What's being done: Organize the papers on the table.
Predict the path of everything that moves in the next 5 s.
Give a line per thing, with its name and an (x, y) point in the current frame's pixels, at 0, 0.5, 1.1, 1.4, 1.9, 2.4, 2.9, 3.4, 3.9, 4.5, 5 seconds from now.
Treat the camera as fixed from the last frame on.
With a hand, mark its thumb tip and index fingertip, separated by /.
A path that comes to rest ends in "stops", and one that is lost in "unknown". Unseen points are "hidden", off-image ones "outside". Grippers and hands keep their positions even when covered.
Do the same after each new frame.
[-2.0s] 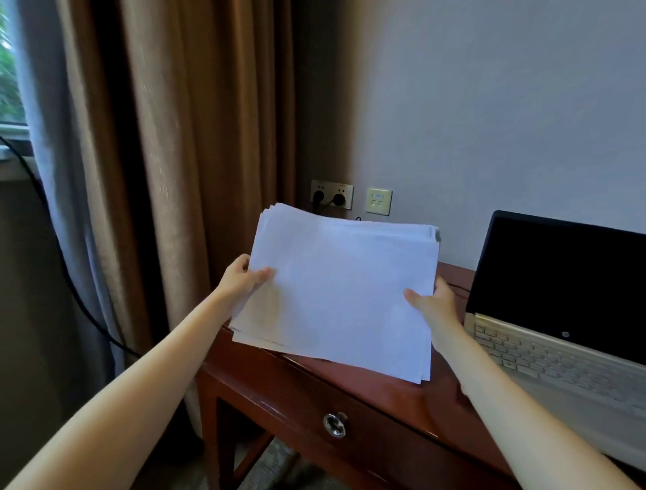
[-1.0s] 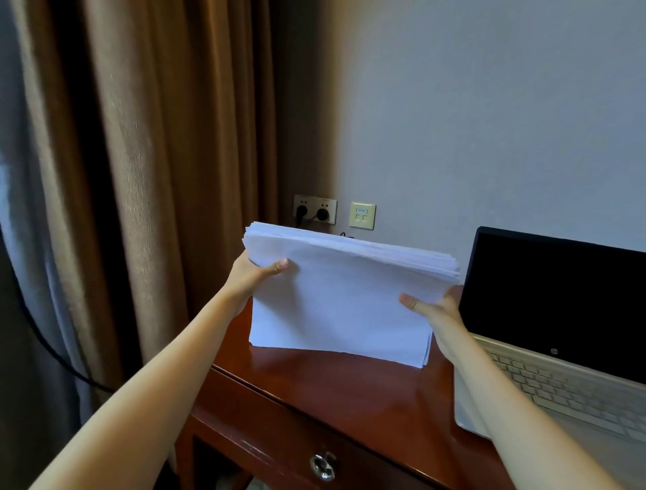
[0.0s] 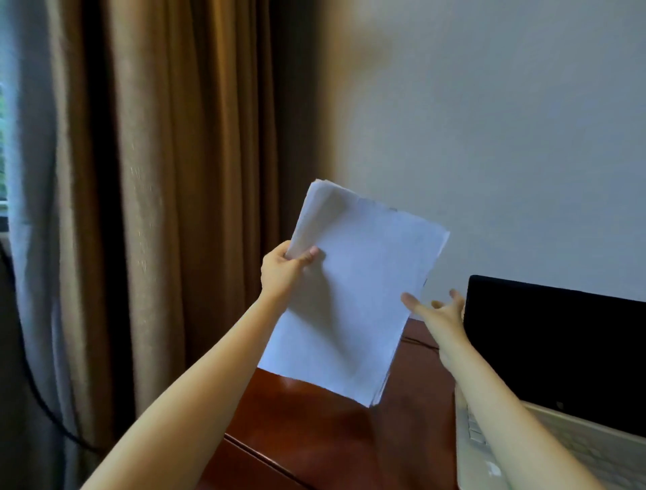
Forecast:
stack of white paper: (351, 291) (361, 327) (354, 317) (341, 294) (353, 321) (342, 344) (344, 346) (341, 319) (361, 288) (354, 325) (367, 329)
left hand: (323, 247)/(313, 249) (331, 269)/(318, 262) (315, 247)/(308, 245) (282, 241)/(276, 246) (272, 306)/(275, 301) (293, 307)/(282, 293) (297, 305)/(283, 294) (349, 279)/(335, 258) (326, 259)/(320, 256) (320, 281)/(316, 274) (347, 288)/(337, 289)
right hand: (401, 295)/(441, 289) (398, 292)/(414, 284) (391, 273)/(398, 268) (395, 331)/(405, 325) (415, 310)/(423, 304) (392, 307)/(402, 302) (390, 338)/(400, 324) (377, 275)/(385, 262) (396, 298)/(403, 292) (391, 306)/(392, 297) (406, 313)/(411, 310)

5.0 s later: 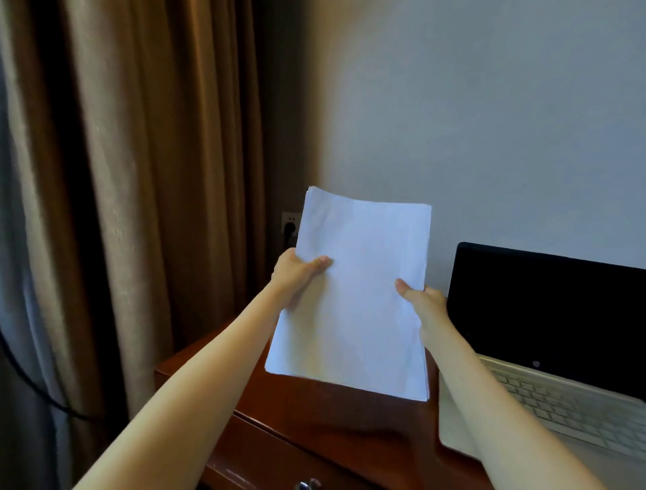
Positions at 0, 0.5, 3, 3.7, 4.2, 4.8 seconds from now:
stack of white paper: (355, 296) (377, 343) (358, 317) (344, 325) (327, 328) (281, 312)
white mug: hidden (288, 292) (288, 292) (289, 288) (284, 284) (250, 262)
left hand: (335, 256)/(325, 257) (338, 306)/(330, 300) (314, 321)/(314, 327) (304, 291)/(279, 278) (298, 285)/(274, 271) (263, 265)/(241, 248)
right hand: (395, 280)/(400, 277) (408, 328)/(420, 335) (401, 338)/(418, 350) (390, 349)/(404, 354) (370, 353)/(383, 359) (324, 333)/(338, 341)

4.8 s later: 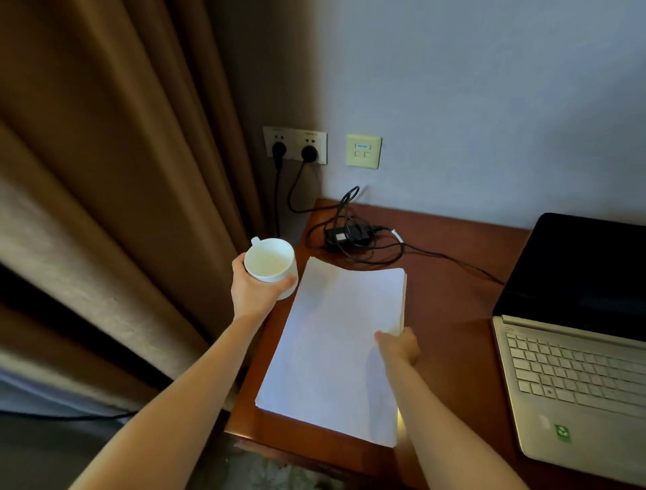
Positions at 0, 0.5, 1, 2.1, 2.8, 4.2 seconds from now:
stack of white paper: (340, 346) (320, 328) (328, 321) (328, 321) (328, 321) hidden
white mug: (271, 266) (270, 266) (300, 272) (449, 297) (609, 313) outside
left hand: (293, 275)/(252, 248) (292, 279)/(251, 251) (323, 291)/(286, 255) (462, 324)/(446, 269) outside/(623, 284) outside
right hand: (380, 334)/(391, 333) (359, 316)/(371, 315) (376, 316)/(392, 305) (482, 273)/(441, 281) outside/(637, 309) outside

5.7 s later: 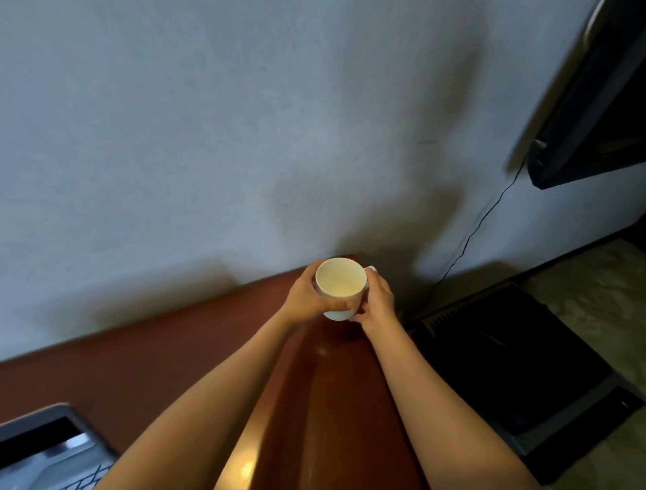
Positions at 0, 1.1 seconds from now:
white mug: (340, 286) (335, 258)
left hand: (351, 304)/(337, 265) (341, 274)/(330, 238)
right hand: (365, 271)/(364, 274) (355, 247)/(357, 251)

